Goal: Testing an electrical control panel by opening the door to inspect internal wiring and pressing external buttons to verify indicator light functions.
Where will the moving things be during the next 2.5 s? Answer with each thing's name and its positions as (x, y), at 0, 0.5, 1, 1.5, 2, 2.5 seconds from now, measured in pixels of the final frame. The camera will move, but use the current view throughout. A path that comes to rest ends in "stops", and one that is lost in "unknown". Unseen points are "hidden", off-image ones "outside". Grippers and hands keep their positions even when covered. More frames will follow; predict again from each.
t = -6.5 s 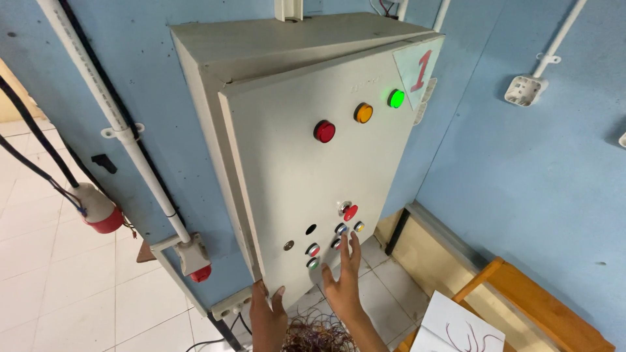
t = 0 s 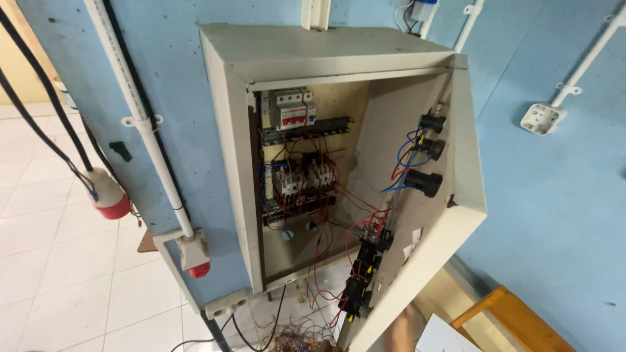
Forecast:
grey control panel door with lights and buttons: hidden hidden (358, 198) (335, 178) (329, 173) (329, 175)

